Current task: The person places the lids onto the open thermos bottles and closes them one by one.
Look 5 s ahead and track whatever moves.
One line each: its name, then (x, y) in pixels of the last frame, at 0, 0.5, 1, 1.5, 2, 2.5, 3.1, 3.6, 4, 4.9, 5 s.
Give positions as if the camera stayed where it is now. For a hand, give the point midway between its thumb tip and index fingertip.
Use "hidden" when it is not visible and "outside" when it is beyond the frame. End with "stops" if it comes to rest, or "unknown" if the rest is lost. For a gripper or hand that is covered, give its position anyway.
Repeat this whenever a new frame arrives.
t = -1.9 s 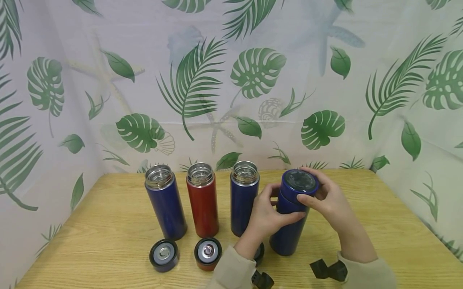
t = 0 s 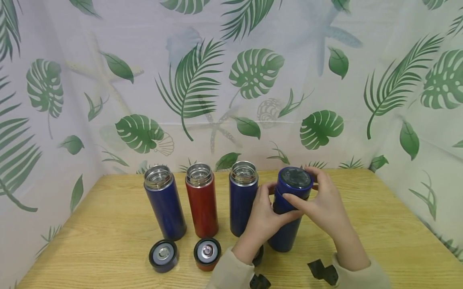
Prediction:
blue thermos bottle: (287, 221) (287, 218) (289, 213) (290, 206) stops
blue thermos lid: (295, 181) (295, 181) (297, 176) (298, 170) stops
left hand: (292, 192) (286, 197) (277, 205) (275, 206) (274, 206) (269, 212) (252, 222) (249, 227) (247, 231) (247, 235) (248, 236)
right hand: (297, 178) (298, 179) (301, 175) (302, 168) (304, 167) (296, 176) (287, 194) (273, 204) (262, 213) (253, 227) (253, 229)

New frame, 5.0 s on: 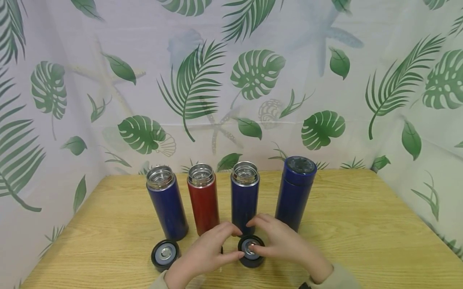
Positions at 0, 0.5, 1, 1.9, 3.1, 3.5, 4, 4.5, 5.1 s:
blue thermos lid: (251, 250) (251, 250) (251, 251) (249, 251) (249, 252) (253, 242) (261, 232) (265, 229) (267, 226)
left hand: (249, 236) (250, 237) (250, 238) (251, 239) (252, 241) (252, 242) (252, 241) (247, 228) (244, 207)
right hand: (254, 229) (253, 235) (254, 238) (252, 242) (255, 243) (259, 236) (264, 226) (267, 223) (269, 220)

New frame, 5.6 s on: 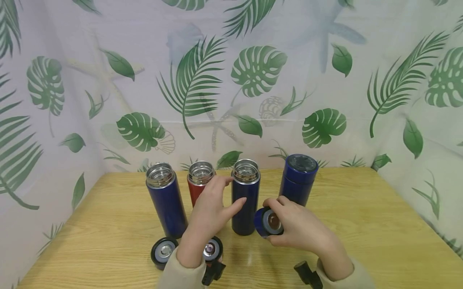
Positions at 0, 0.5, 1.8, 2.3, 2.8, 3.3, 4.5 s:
blue thermos bottle: (245, 197) (245, 197) (246, 202) (248, 210) (248, 215) (248, 217) (252, 227)
blue thermos lid: (268, 222) (271, 213) (276, 192) (279, 187) (283, 186) (281, 189) (266, 187)
left hand: (246, 185) (246, 184) (251, 190) (253, 196) (253, 202) (254, 203) (259, 206)
right hand: (270, 216) (272, 206) (277, 188) (281, 184) (282, 182) (279, 182) (274, 189)

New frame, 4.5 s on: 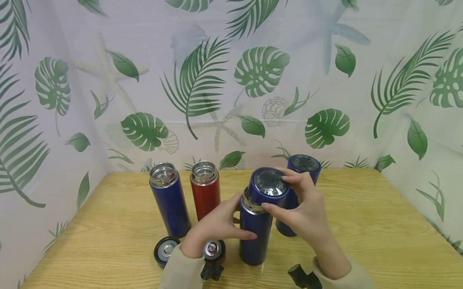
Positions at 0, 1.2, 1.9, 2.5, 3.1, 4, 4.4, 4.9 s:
blue thermos lid: (268, 187) (260, 192) (262, 190) (259, 194) stops
left hand: (261, 206) (262, 206) (262, 206) (261, 205) (262, 202) (262, 199) stops
right hand: (277, 189) (271, 195) (271, 193) (269, 196) (272, 181) (269, 186) (270, 184) (267, 187)

